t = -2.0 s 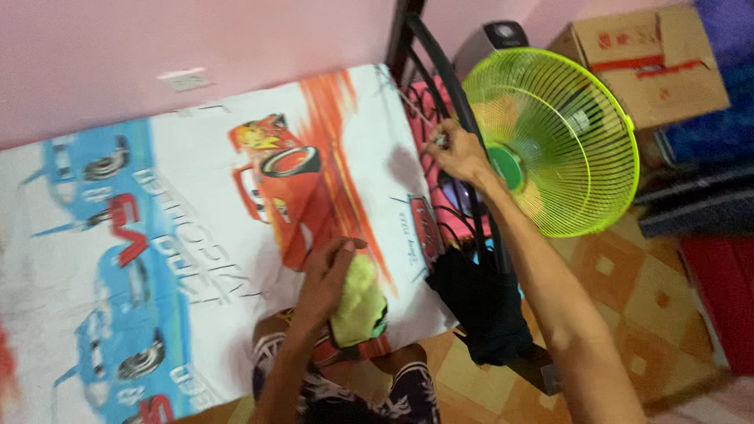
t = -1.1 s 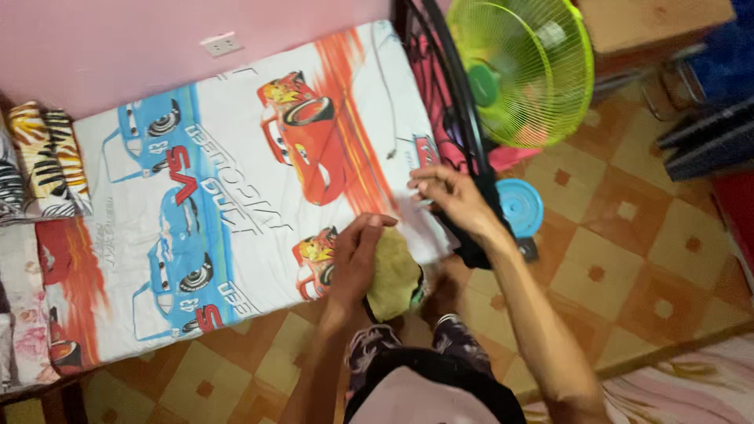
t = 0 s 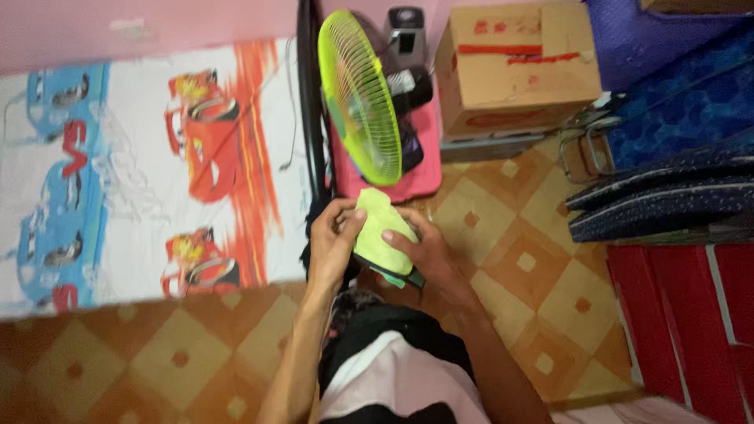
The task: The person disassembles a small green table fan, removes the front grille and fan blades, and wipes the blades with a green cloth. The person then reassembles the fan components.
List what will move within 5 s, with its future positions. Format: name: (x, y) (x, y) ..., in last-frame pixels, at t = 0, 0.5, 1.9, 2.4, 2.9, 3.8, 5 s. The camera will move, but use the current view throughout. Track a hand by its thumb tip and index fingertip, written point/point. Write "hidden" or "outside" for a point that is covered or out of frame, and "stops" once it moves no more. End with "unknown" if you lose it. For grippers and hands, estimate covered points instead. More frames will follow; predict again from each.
green cloth with black trim: (384, 236) (410, 117) (438, 45) (421, 43) (417, 48) (418, 56) (463, 67)
gray fan power cord: (291, 106) hidden hidden (345, 95) (342, 91) (357, 91) (420, 63)
left hand: (363, 214)/(363, 207) (422, 129)/(388, 109) (414, 8)/(414, 5) (393, 28)/(390, 18) (389, 29)/(386, 25) (385, 35)/(383, 33) (472, 28)/(475, 32)
right hand: (387, 236)/(388, 219) (409, 128)/(410, 116) (397, 51)/(390, 48) (358, 68)/(357, 70) (350, 64)/(352, 75) (364, 65)/(360, 73) (369, 14)/(366, 29)

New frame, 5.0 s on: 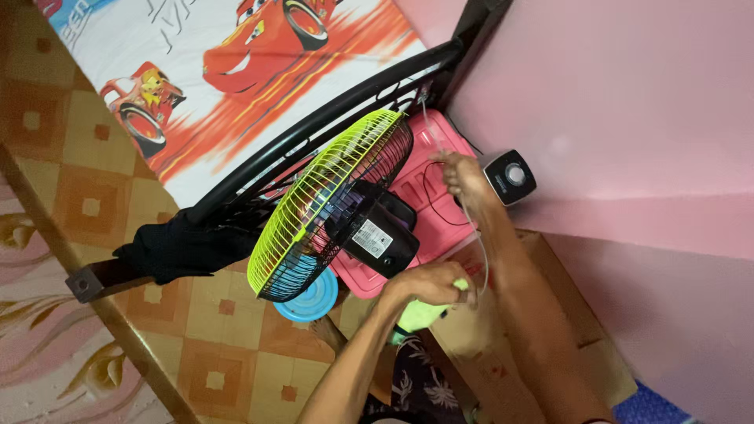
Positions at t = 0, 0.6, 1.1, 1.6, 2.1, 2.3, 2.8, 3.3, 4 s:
green cloth with black trim: (421, 313) (415, 310) (274, 422) outside (248, 356) (272, 349) (294, 336) (263, 348) outside
black and purple table fan: (363, 221) (363, 221) (363, 221) (363, 221) (365, 213) (355, 223) (369, 223) (351, 265) outside
lime green front fan grille: (318, 198) (318, 198) (318, 198) (318, 198) (334, 173) (326, 184) (344, 193) (319, 222) (316, 399)
gray fan power cord: (469, 218) (460, 258) (374, 261) (386, 329) (356, 260) (360, 241) (375, 247) (360, 294) outside
left hand: (469, 300)/(472, 302) (446, 273)/(461, 247) (299, 368)/(307, 364) (288, 385)/(299, 365) (259, 297)/(257, 288) (281, 293)/(284, 287) (273, 278)/(281, 279) (249, 275)/(281, 285) (265, 382)/(269, 405)
right hand: (448, 155)/(433, 160) (467, 263)/(463, 271) (410, 322)/(385, 301) (396, 286)/(380, 280) (381, 210)/(374, 198) (379, 203)/(374, 196) (398, 208)/(386, 208) (378, 258)/(369, 251) outside

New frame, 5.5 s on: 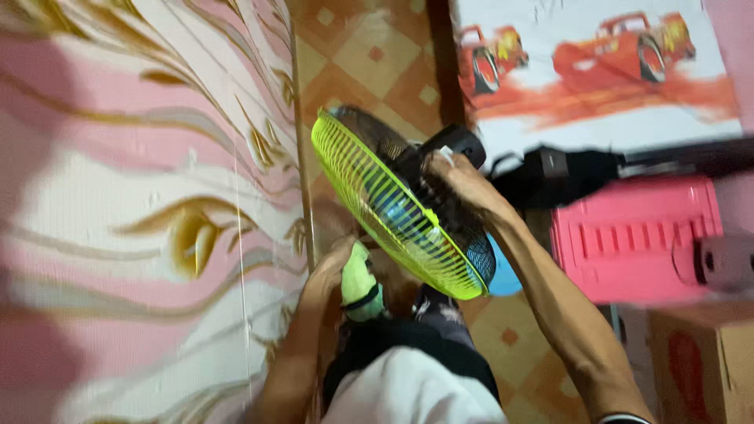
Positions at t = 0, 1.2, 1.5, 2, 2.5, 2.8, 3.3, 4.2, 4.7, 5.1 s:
green cloth with black trim: (359, 284) (402, 207) (391, 185) (396, 191) (396, 174) (397, 174) (393, 165) (346, 144) (347, 152) (340, 166)
black and purple table fan: (424, 186) (411, 117) (400, 103) (401, 107) (401, 100) (399, 94) (400, 85) (409, 88) (407, 96) (389, 103)
lime green front fan grille: (391, 210) (411, 149) (401, 132) (403, 134) (402, 118) (400, 107) (398, 97) (409, 94) (411, 104) (392, 107)
gray fan power cord: (445, 154) (414, 103) (409, 94) (406, 93) (402, 71) (403, 57) hidden hidden hidden hidden
left hand: (356, 234)/(368, 240) (403, 168)/(402, 173) (395, 152)/(390, 155) (396, 158)/(387, 165) (393, 138)/(391, 148) (389, 139)/(385, 142) (383, 132)/(381, 135) (358, 106)/(329, 99) (355, 123)/(347, 112) (339, 132)/(331, 126)
right hand: (432, 165)/(429, 176) (412, 99)/(408, 105) (405, 96)/(406, 103) (398, 94)/(407, 102) (398, 75)/(403, 87) (401, 60)/(403, 71) (408, 54)/(399, 56) (481, 91)/(470, 86) (480, 104)/(469, 97) (466, 102)/(452, 99)

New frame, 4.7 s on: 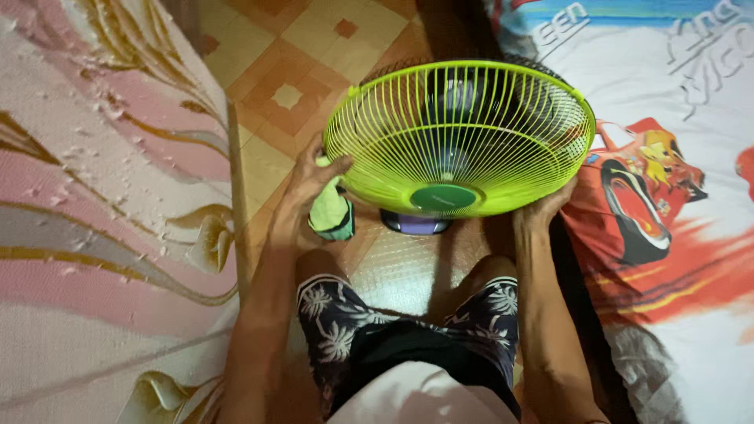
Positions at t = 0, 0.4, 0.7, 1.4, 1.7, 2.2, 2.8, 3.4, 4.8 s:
green cloth with black trim: (330, 207) (312, 234) (336, 246) (319, 252) (310, 267) (338, 250) (322, 244) (321, 246) (323, 255)
black and purple table fan: (454, 124) (423, 140) (431, 146) (423, 153) (399, 157) (403, 148) (391, 147) (411, 152) (380, 161)
lime green front fan grille: (457, 139) (427, 150) (441, 159) (430, 168) (407, 173) (411, 160) (384, 176) (420, 163) (392, 170)
gray fan power cord: hidden hidden hidden hidden hidden hidden hidden (468, 236) (450, 223)
left hand: (353, 161)/(341, 131) (319, 174)/(310, 152) (334, 191)/(323, 171) (308, 194)/(291, 177) (287, 209)/(267, 194) (303, 199)/(297, 195) (270, 200)/(279, 188) (265, 203)/(275, 186) (257, 207)/(275, 196)
right hand: (574, 163)/(557, 146) (550, 154)/(525, 140) (564, 140)/(546, 125) (527, 143)/(510, 152) (507, 156)/(481, 154) (496, 183)/(472, 184) (455, 200)/(445, 200) (417, 238)/(416, 235) (427, 245)/(435, 244)

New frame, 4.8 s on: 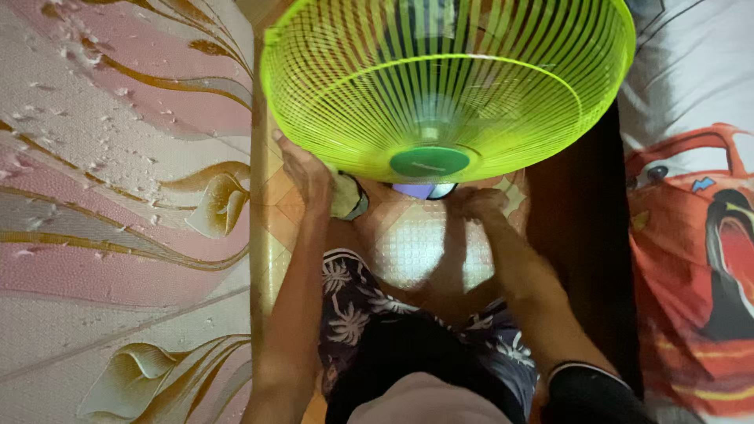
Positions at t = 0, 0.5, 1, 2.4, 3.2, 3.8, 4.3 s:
green cloth with black trim: (345, 194) (359, 196) (431, 256) stops
black and purple table fan: (430, 71) (454, 63) (454, 63) (454, 63) (471, 56) (447, 55) (436, 63)
lime green front fan grille: (445, 80) (462, 77) (462, 77) (462, 77) (483, 73) (452, 70) (439, 77)
gray fan power cord: (495, 183) hidden hidden (464, 207) stops
left hand: (276, 130)/(300, 122) (294, 149)/(307, 142) (338, 142)/(362, 149) (277, 111)/(292, 117) outside/(306, 2) outside outside
right hand: (464, 205)/(473, 205) (476, 163)/(466, 158) (470, 156)/(451, 151) (546, 151)/(537, 139) (597, 105)/(572, 115) (571, 102)/(552, 128) (561, 129)/(544, 130)

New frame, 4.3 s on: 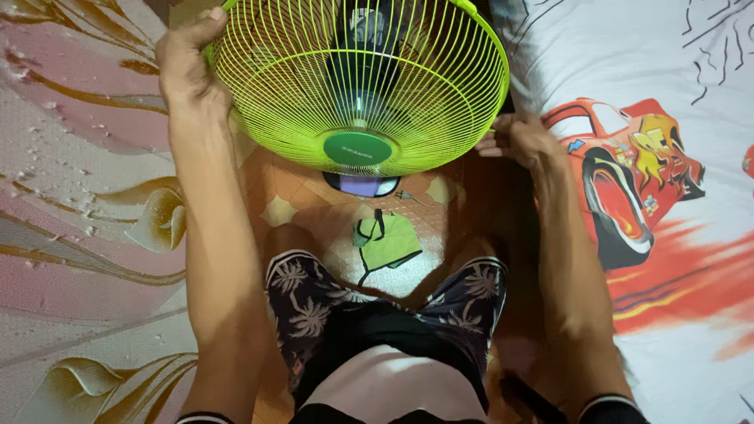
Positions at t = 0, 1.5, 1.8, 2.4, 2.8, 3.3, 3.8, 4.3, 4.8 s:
black and purple table fan: (365, 68) (330, 91) (348, 91) (379, 82) (375, 86) (360, 123) stops
lime green front fan grille: (358, 78) (345, 108) (361, 108) (388, 92) (399, 90) (395, 149) (410, 223) (417, 237) (441, 218)
left hand: (215, 13)/(215, 8) (267, 39)/(259, 70) (276, 34)/(244, 61) (256, 146)/(281, 138) (255, 149)/(273, 139) (244, 203)/(280, 191) (328, 245)/(318, 220) (349, 255)/(340, 227) (370, 229)/(373, 228)
right hand: (498, 126)/(483, 128) (425, 83)/outside (429, 85)/outside (538, 108)/(521, 91) (554, 111)/(539, 91) (567, 129)/(532, 110) (507, 199)/(515, 185) (491, 271)/(484, 260) (477, 262)/(474, 257)

